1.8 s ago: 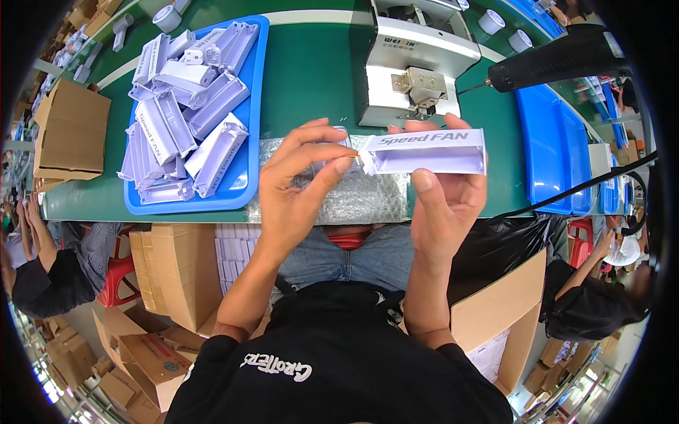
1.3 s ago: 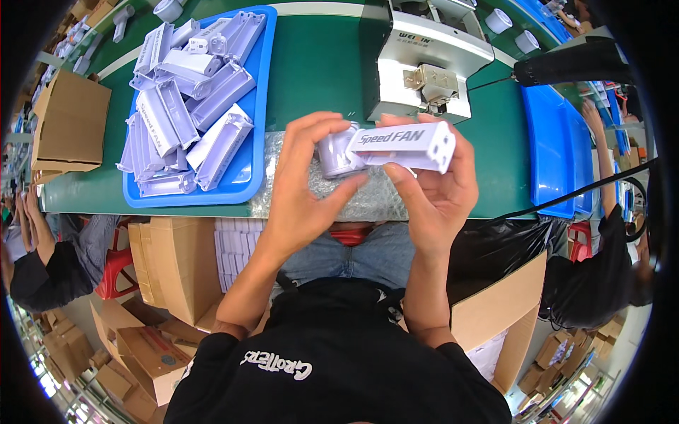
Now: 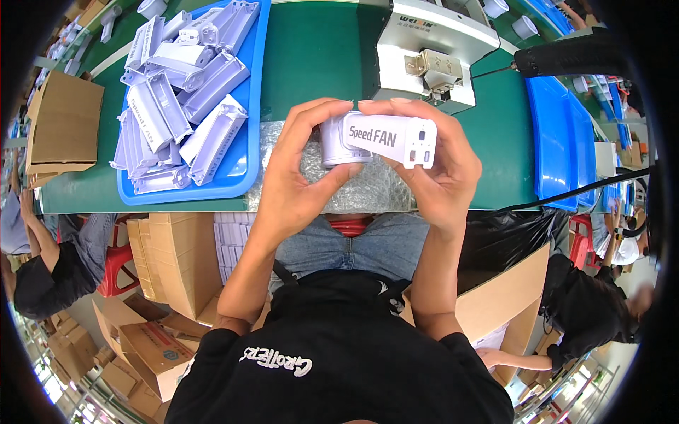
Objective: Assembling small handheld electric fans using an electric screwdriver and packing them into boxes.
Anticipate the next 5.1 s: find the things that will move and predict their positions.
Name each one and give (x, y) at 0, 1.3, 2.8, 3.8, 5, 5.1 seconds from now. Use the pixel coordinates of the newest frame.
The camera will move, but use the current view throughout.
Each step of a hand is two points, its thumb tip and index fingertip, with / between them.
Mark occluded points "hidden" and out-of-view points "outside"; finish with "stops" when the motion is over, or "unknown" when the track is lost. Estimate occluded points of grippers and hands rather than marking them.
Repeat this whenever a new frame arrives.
lavender Speed FAN handle shell: (387, 138) (372, 124) (388, 123) (395, 119) (390, 118) (386, 122)
round lavender fan head: (342, 141) (343, 149) (370, 155) stops
black electric screwdriver: (573, 57) (573, 57) (617, 139) hidden hidden hidden
left hand: (355, 167)/(348, 107) (353, 165)/(352, 113) (367, 177)/(373, 116) (368, 176)/(372, 115) (367, 179)/(368, 121) (371, 178)/(369, 120)
right hand: (388, 156)/(392, 102) (354, 161)/(364, 134) unknown

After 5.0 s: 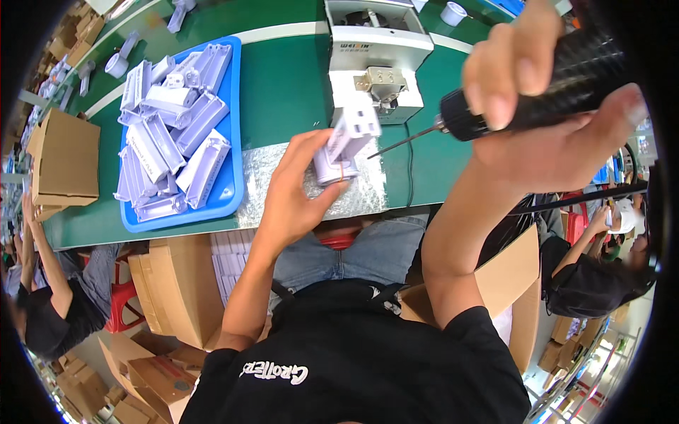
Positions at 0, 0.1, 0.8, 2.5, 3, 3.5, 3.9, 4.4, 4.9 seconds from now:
lavender Speed FAN handle shell: (352, 129) (349, 133) (351, 127) (344, 115) (344, 116) (336, 121) (337, 122) (350, 124) (356, 134)
black electric screwdriver: hidden hidden (519, 42) hidden hidden hidden (477, 16) (527, 56) (474, 69)
left hand: (340, 186)/(333, 134) (343, 184)/(334, 133) (347, 184)/(334, 132) (347, 180)/(330, 127) (346, 181)/(332, 128) (347, 182)/(333, 134) (351, 185)/(341, 137) stops

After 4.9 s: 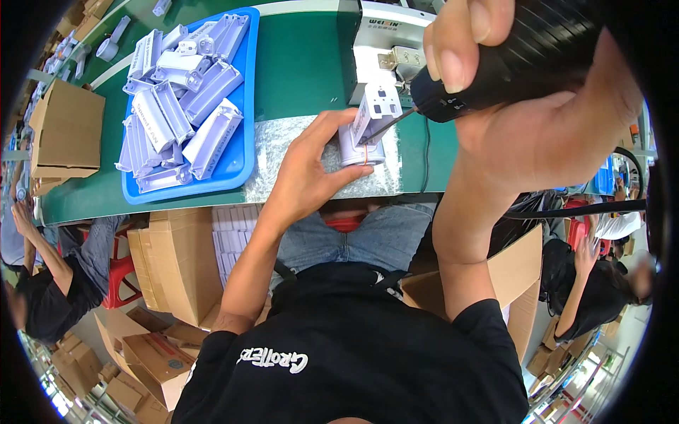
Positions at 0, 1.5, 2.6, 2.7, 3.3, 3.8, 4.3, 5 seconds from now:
lavender Speed FAN handle shell: (375, 114) (377, 120) outside outside outside stops
round lavender fan head: (361, 146) (359, 150) (249, 31) outside outside outside stops
black electric screwdriver: (509, 58) (542, 69) (578, 108) (580, 117) (580, 102) (570, 89) (511, 34) (511, 34)
lavender Speed FAN handle shell: (215, 142) (215, 142) (215, 142) (215, 142) (215, 142) (215, 142) (220, 127) (398, 148)
left hand: (369, 172)/(357, 124) (371, 172)/(361, 117) (268, 59)/(259, 1) (268, 11)/outside outside (235, 33)/(219, 23) (230, 135)/(223, 101) (352, 129)/(350, 113)

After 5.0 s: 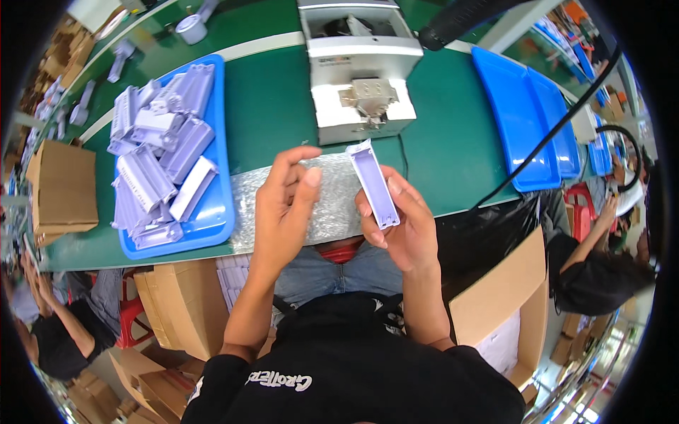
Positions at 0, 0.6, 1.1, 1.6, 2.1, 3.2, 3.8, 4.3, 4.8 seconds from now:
lavender Speed FAN handle shell: (373, 185) (448, 69) (482, 106) (508, 161) (508, 161) (487, 151) (489, 145) (441, 194) (419, 166)
round lavender fan head: outside outside outside outside outside outside (331, 192) (334, 203) (332, 201)
left hand: (321, 177)/(319, 159) (334, 197)/(332, 185) (313, 201)/(314, 191) (216, 154)/(221, 148) (229, 40)/(232, 29) outside (340, 227)/(340, 196) (334, 201)/(347, 182) (333, 210)/(344, 190)
right hand: (397, 179)/(364, 167) (457, 92)/(469, 74) (475, 121)/(485, 111) (516, 178)/(510, 162) (516, 181)/(513, 164) (489, 160)/(492, 144) (480, 159)/(489, 137) (447, 190)/(465, 168) (400, 175)/(399, 163)

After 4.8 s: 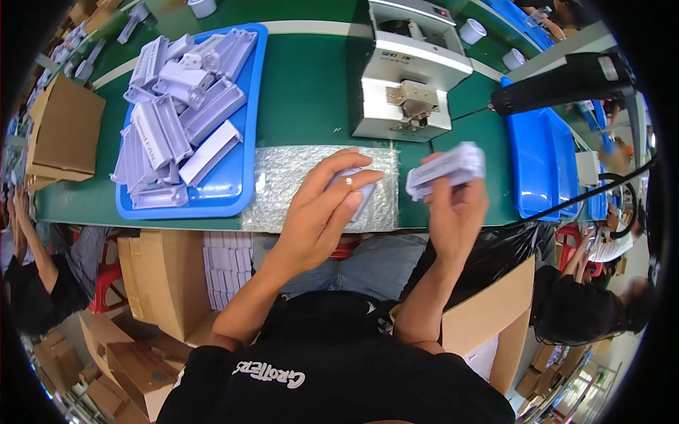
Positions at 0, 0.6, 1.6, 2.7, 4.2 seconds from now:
lavender Speed FAN handle shell: (446, 172) (397, 167) (393, 204) (393, 194) (397, 157)
round lavender fan head: (352, 191) (349, 186) (351, 197) (351, 201) (365, 195)
left hand: (361, 198)/(373, 181) (365, 206)/(372, 172) (363, 224)/(370, 165) (375, 218)/(374, 168) (380, 210)/(374, 159)
right hand: (427, 176)/(428, 165) (383, 171)/(387, 151) (373, 211)/(405, 170) (384, 210)/(392, 165) (384, 195)/(388, 185)

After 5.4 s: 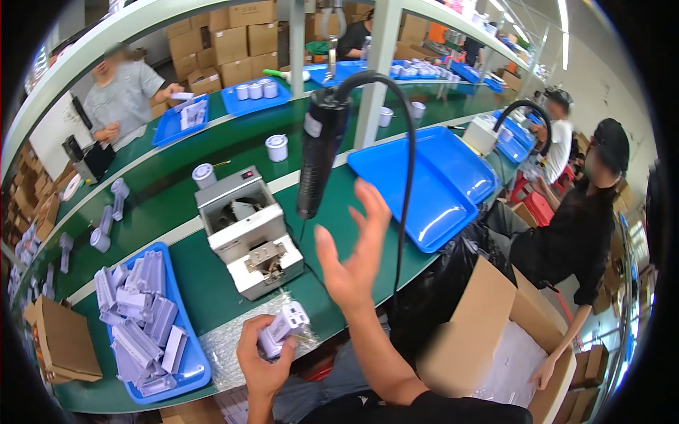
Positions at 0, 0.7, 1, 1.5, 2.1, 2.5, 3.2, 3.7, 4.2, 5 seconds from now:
black electric screwdriver: (320, 148) (405, 182) (345, 200) (320, 182) (272, 209) (316, 263) (296, 276) (304, 264) (274, 205) (285, 257)
lavender Speed FAN handle shell: (287, 322) (311, 322) (294, 342) (270, 313) (267, 312) (278, 302) (280, 301) (282, 300) (263, 307) (271, 301)
round lavender fan head: (272, 341) (288, 335) (274, 354) (266, 333) (265, 335) (271, 331) stops
left hand: (293, 342)/(274, 325) (307, 345)/(291, 319) (299, 360)/(279, 331) (291, 338)/(262, 309) (290, 335)/(260, 310) (297, 328)/(261, 310) stops
right hand: (321, 232)/(353, 189) (393, 226)/(369, 165) (356, 241)/(318, 177) (378, 144)/(296, 125) (288, 152)/(237, 138) (288, 270)/(236, 196) (343, 326)/(204, 236) (420, 303)/(233, 238) (324, 123)/(241, 120) (208, 244)/(205, 183)

